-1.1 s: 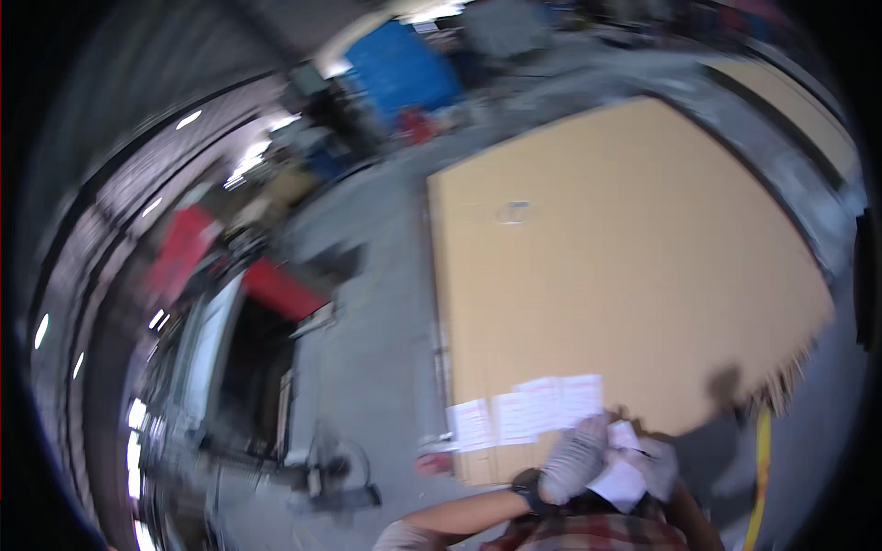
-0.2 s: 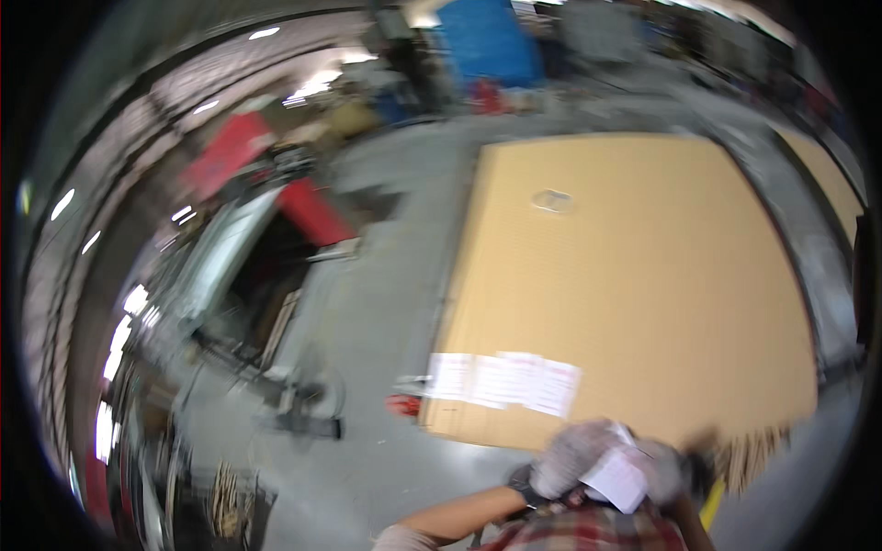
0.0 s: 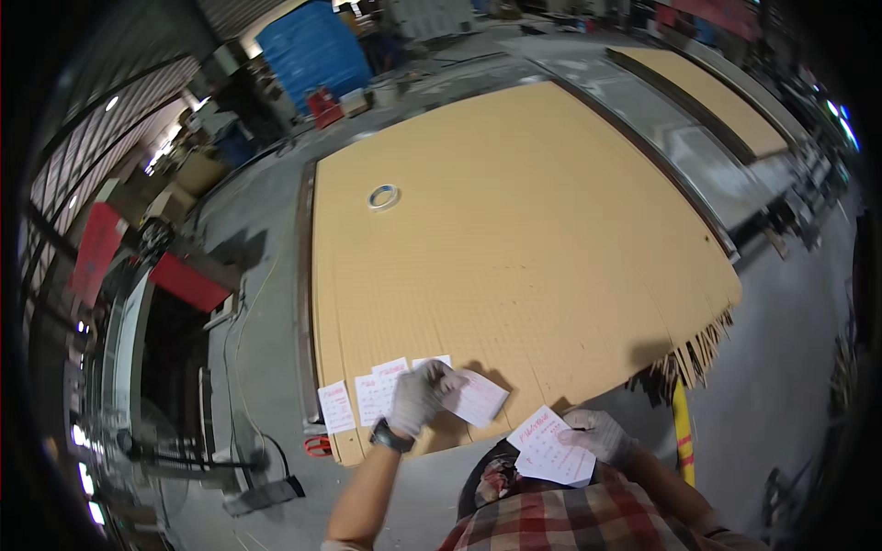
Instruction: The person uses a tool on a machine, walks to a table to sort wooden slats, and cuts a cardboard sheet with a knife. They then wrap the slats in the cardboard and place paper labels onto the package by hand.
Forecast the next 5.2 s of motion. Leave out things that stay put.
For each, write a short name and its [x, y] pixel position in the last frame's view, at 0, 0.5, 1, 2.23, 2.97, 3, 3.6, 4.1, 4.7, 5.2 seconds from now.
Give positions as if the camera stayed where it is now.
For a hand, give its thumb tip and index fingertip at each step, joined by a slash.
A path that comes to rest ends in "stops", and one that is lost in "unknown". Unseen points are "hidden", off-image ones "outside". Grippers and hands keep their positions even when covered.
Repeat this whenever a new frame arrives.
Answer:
stack of white paper labels: [554, 452] [532, 459] [555, 447] [634, 410] [669, 379] [670, 376] [687, 360] [722, 341] [734, 349] [731, 352]
white paper label with red writing: [475, 397] [448, 367] [448, 367] [448, 367] [448, 367] [448, 367] hidden hidden hidden hidden
white paper label with red writing: hidden [519, 415] [517, 355] [517, 355] [517, 355] [517, 355] [517, 355] [517, 355] [517, 355] hidden
white paper label with red writing: hidden hidden [564, 396] [613, 304] stops
white paper label with red writing: hidden hidden hidden [611, 318] [642, 298] [642, 298] [642, 298] [642, 298] [642, 298] hidden
white paper label with red writing: hidden hidden hidden hidden [677, 339] [678, 333] [666, 280] stops
white paper label with red writing: hidden hidden hidden hidden hidden hidden [688, 284] [700, 256] stops
white paper label with red writing: hidden hidden hidden hidden hidden hidden hidden [776, 265] [763, 225] [763, 225]
left hand: [464, 381]/[451, 380] [513, 393]/[502, 393] [548, 381]/[527, 379] [606, 307]/[589, 301] [674, 335]/[654, 332] [673, 322]/[654, 324] [678, 286]/[658, 279] [713, 296]/[704, 297] [713, 285]/[702, 272] [727, 281]/[710, 281]
right hand: [559, 441]/[550, 429] [545, 439]/[541, 431] [571, 428]/[566, 423] [640, 392]/[634, 389] [676, 358]/[671, 362] [678, 358]/[672, 362] [697, 349]/[691, 349] [726, 321]/[716, 320] [733, 323]/[723, 332] [730, 330]/[724, 336]

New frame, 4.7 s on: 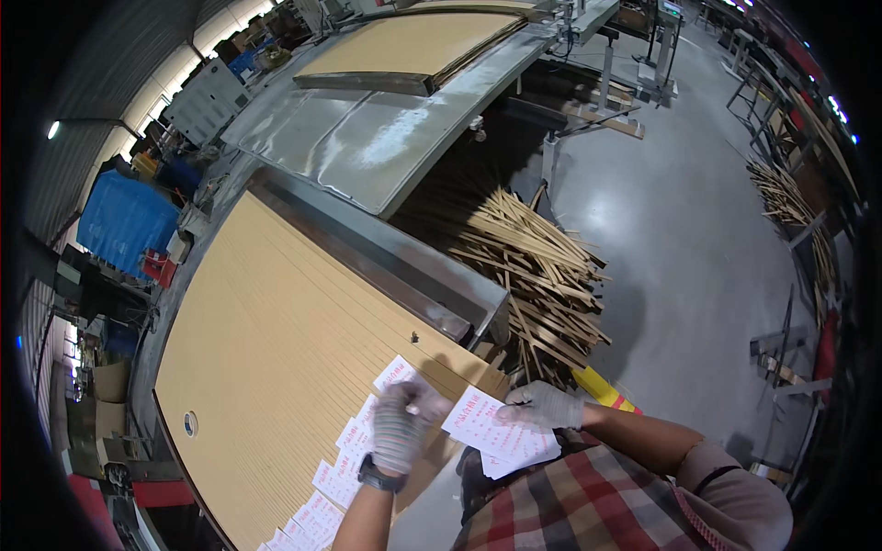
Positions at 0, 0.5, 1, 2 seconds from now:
stack of white paper labels: [520, 446] [525, 440] [506, 434] hidden
white paper label with red writing: [474, 417] [479, 409] [415, 356] [401, 357]
left hand: [438, 402]/[416, 393] [458, 386]/[444, 385] [389, 344]/[371, 337] outside/[433, 529]
right hand: [501, 420]/[504, 420] [509, 420]/[514, 417] [497, 417]/[500, 412] outside

